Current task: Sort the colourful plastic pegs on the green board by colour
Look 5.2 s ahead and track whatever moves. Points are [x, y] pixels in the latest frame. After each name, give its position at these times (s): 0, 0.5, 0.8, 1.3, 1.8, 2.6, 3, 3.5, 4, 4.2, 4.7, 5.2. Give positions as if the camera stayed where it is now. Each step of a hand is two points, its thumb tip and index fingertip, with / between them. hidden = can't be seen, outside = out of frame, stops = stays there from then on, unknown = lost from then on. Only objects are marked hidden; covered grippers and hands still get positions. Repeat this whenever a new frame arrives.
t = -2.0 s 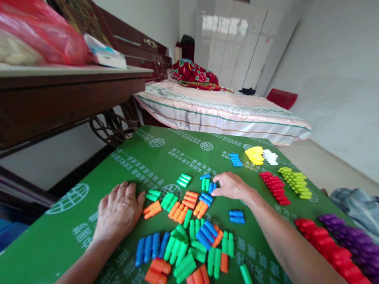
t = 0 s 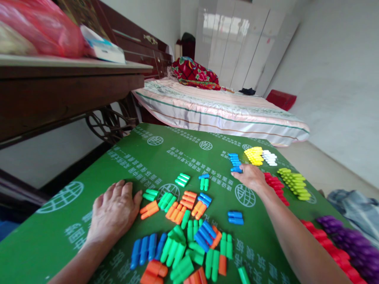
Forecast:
blue peg block: [236, 170] [234, 156] [234, 156] [234, 156] [233, 156] [233, 156] hidden hidden hidden hidden hidden hidden
blue peg block: [205, 200] [205, 200] [205, 200] [205, 200] [205, 200] [205, 200] [205, 199] [241, 176] [240, 171] [239, 168] stops
right hand: [233, 173]/[238, 175] [233, 160]/[238, 163] [232, 159]/[238, 163] [232, 159]/[238, 162] [227, 165]/[230, 165] [209, 178]/[203, 178] [208, 202]/[203, 202] [240, 177]/[238, 172] [236, 171]/[243, 177] [235, 168]/[242, 173] stops

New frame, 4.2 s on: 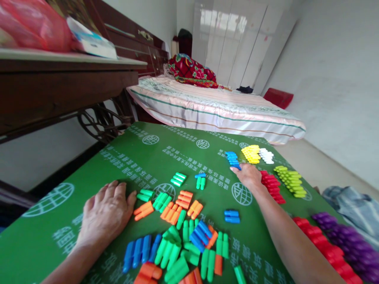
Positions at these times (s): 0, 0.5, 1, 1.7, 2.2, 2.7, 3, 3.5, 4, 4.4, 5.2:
blue double peg: [232, 216] [232, 216] [232, 216] [232, 216] [232, 215] [239, 211] stops
single blue peg: [201, 175] [201, 175] [201, 175] [201, 175] [201, 175] [201, 175] [201, 175] [204, 175] [222, 179] [225, 175] [232, 158]
right hand: [232, 167]/[239, 172] [232, 166]/[239, 171] [232, 167]/[240, 172] [233, 166]/[240, 171] [229, 221]/[231, 214] [237, 215]/[236, 212] [223, 189]/[220, 187] [212, 178]/[209, 179] [221, 182]/[226, 179] [223, 176]/[230, 178] [230, 161]/[237, 163]

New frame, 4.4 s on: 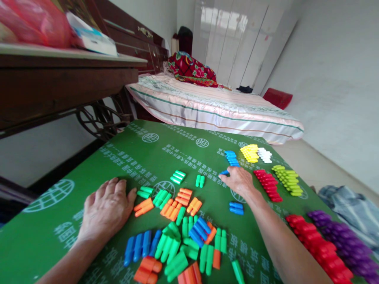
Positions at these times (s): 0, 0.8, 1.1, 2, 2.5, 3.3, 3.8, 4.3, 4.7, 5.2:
blue double peg: [236, 208] [236, 208] [236, 208] [236, 208] [236, 208] [237, 208] [241, 186] [235, 162] stops
single blue peg: [224, 174] [231, 157] [232, 157] [233, 159] [233, 158] hidden hidden hidden hidden hidden
right hand: [222, 174]/[229, 176] [229, 160]/[236, 162] [230, 160]/[236, 163] [234, 160]/[238, 164] [234, 161]/[237, 164] [234, 202]/[237, 199] [239, 189]/[238, 183] [235, 165]/[240, 152] stops

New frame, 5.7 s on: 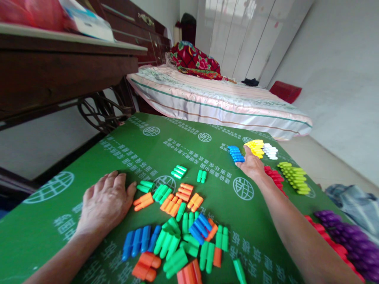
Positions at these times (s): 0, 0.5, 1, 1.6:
blue peg cluster: [201, 228] [201, 228] [204, 224] [233, 196]
right hand: [237, 162]/[244, 147] [239, 167]/[245, 154] [216, 235]/[201, 219] [228, 205]/[229, 193]

